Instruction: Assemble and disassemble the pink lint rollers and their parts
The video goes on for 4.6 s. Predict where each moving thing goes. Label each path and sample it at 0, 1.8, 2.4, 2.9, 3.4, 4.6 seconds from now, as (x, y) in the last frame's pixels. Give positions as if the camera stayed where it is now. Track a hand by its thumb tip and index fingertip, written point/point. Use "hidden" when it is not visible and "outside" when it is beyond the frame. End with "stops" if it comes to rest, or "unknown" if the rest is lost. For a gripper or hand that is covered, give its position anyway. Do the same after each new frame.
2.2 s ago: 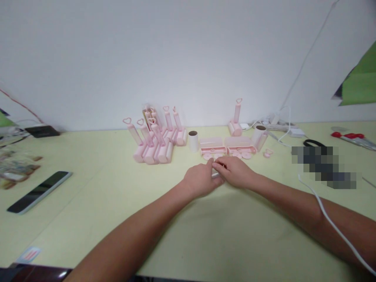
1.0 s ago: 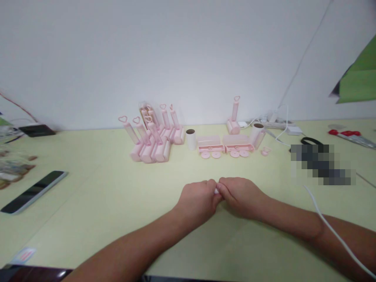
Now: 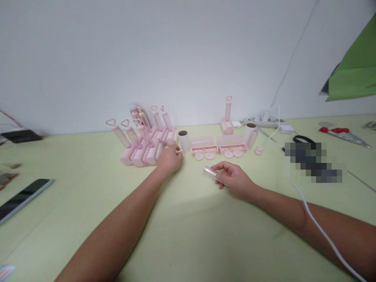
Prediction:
clear handle tube: (211, 173) (186, 145) stops
left hand: (181, 153)/(179, 150) (152, 132)/(146, 128) (170, 116)/(163, 115) (169, 119)/(165, 119) (174, 103)/(163, 94) (230, 97)/(231, 88)
right hand: (215, 177)/(213, 172) (215, 174)/(216, 178) (214, 171)/(217, 179) (214, 172)/(216, 178) (213, 172)/(214, 178) (213, 171)/(215, 175)

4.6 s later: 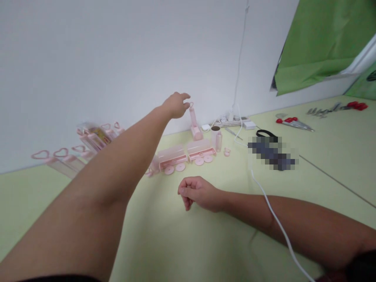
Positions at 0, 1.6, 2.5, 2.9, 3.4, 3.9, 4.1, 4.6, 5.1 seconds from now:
pink lint roller: (194, 124) (185, 125) stops
pink lint roller frame: (134, 157) (134, 157) (126, 148) (110, 144) (169, 202) (144, 197) (152, 199) (160, 200) (173, 210)
translucent pink roller cover: (138, 161) (138, 161) (133, 152) (128, 143) (181, 201) (190, 171) (203, 168) (201, 172) (200, 175)
white adhesive roll: hidden hidden hidden hidden (173, 204) (155, 195) (161, 200) (166, 207) (177, 221)
clear handle tube: hidden hidden (115, 135) (65, 129) (132, 209) (107, 208) (117, 204) (124, 204) (141, 201)
pink heart-shaped cap: hidden hidden hidden outside (94, 216) (74, 214) (85, 207) (98, 202) (120, 190)
right hand: (177, 193)/(181, 195) (178, 195)/(181, 197) (177, 195)/(182, 199) (180, 191)/(175, 186) (175, 206)/(173, 186) (192, 177)/(191, 159) (208, 175)/(200, 161) (206, 177)/(196, 166) (180, 209)/(181, 201)

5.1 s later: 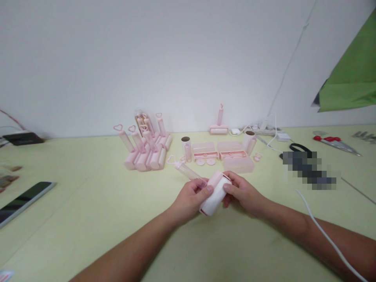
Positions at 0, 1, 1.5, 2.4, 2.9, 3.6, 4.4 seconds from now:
pink lint roller frame: (211, 188) hidden hidden (216, 192) (187, 204) stops
white adhesive roll: (216, 197) (223, 193) (224, 198) (225, 188) (224, 180) (218, 192) (218, 193)
clear handle tube: (190, 173) hidden hidden (197, 212) (184, 232) stops
pink heart-shaped cap: (173, 161) hidden hidden (177, 228) (184, 271) stops
pink round end disc: hidden hidden hidden (227, 181) (219, 169) (204, 188) (203, 193)
left hand: (215, 189)/(217, 188) (235, 195)/(229, 190) (227, 186)/(221, 187) (230, 171)/(216, 181) (198, 178)/(186, 186) (206, 193)/(210, 181) (200, 199)/(209, 189)
right hand: (221, 187)/(218, 183) (218, 206)/(213, 192) (214, 206)/(213, 201) (220, 198)/(216, 181) (220, 189)/(217, 171) (216, 204)/(210, 182) (217, 205)/(212, 185)

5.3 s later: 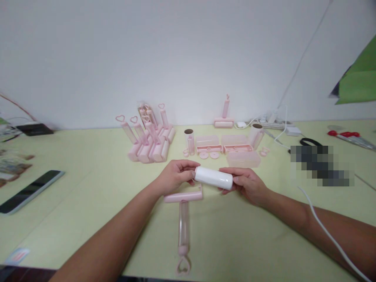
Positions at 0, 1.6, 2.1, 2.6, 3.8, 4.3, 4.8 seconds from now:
white adhesive roll: (214, 178) (222, 160) (272, 144) (269, 149) stops
pink round end disc: (233, 183) (228, 186) (228, 186) (228, 186) (228, 186) (241, 186) (241, 186)
pink round end disc: (195, 173) (198, 164) (205, 172) (206, 172) hidden hidden (253, 176)
left hand: (198, 174)/(201, 168) (198, 166)/(198, 158) (208, 175)/(209, 167) (207, 177)/(208, 169) (227, 174)/(223, 171) (196, 185)/(195, 186) (191, 178)/(190, 181)
right hand: (231, 181)/(221, 172) (241, 162)/(240, 166) (274, 139)/(279, 135) (270, 144)/(277, 135) (254, 180)/(256, 185) (242, 189)/(242, 185) (253, 178)/(251, 181)

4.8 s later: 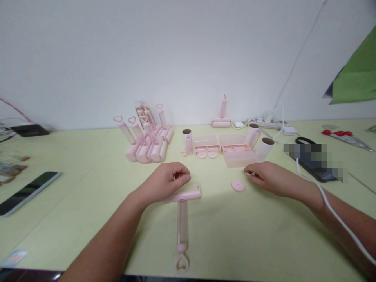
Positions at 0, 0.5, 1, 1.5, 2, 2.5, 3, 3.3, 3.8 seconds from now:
pink lint roller frame: (183, 195) (187, 193) (196, 183) (203, 194) (214, 202) (183, 191) (246, 167) (250, 167) (251, 166)
clear handle tube: (183, 222) (183, 221) (217, 187) (223, 191) (233, 202) (249, 169) (257, 155) (256, 158) (255, 159)
pink heart-shaped cap: (183, 259) (184, 256) (237, 192) hidden hidden hidden hidden hidden hidden
left hand: (189, 177)/(188, 181) (190, 195)/(183, 199) (203, 177)/(196, 181) (208, 191)/(216, 186) (219, 204)/(225, 210) (195, 194)/(205, 195) (237, 176)/(240, 170) (240, 175)/(244, 163) (244, 173)/(243, 165)
right hand: (249, 177)/(248, 179) (250, 174)/(246, 172) (229, 202)/(228, 199) (232, 202)/(230, 198) (233, 211)/(233, 204) (252, 177)/(252, 173) (258, 166)/(269, 168) (262, 166)/(270, 168) (262, 169)/(266, 171)

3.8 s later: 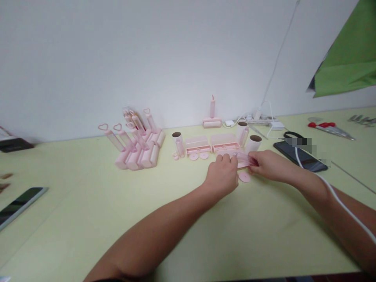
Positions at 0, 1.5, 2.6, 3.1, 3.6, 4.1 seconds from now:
pink lint roller frame: (241, 165) hidden (214, 177) (215, 178) (214, 175) (220, 172)
translucent pink roller cover: (226, 154) (225, 158) (209, 164) (212, 166) (211, 162) (211, 161)
white adhesive roll: (253, 144) (253, 144) (248, 148) (234, 160) (231, 157) (235, 158)
clear handle tube: (244, 158) (241, 160) (255, 140) (241, 152) (239, 153) (248, 158)
pink round end disc: hidden (232, 178) (208, 184) (208, 185) (208, 182) hidden
pink round end disc: (244, 177) (244, 178) (216, 184) stops
left hand: (234, 173)/(233, 165) (238, 185)/(237, 163) (215, 191)/(215, 169) (215, 190)/(215, 170) (216, 188)/(214, 168) (225, 183)/(223, 163)
right hand: (252, 167)/(256, 169) (241, 166)/(233, 159) (254, 146)/(253, 138) (240, 158)/(237, 150) (236, 157)/(233, 150) (239, 162)/(236, 153)

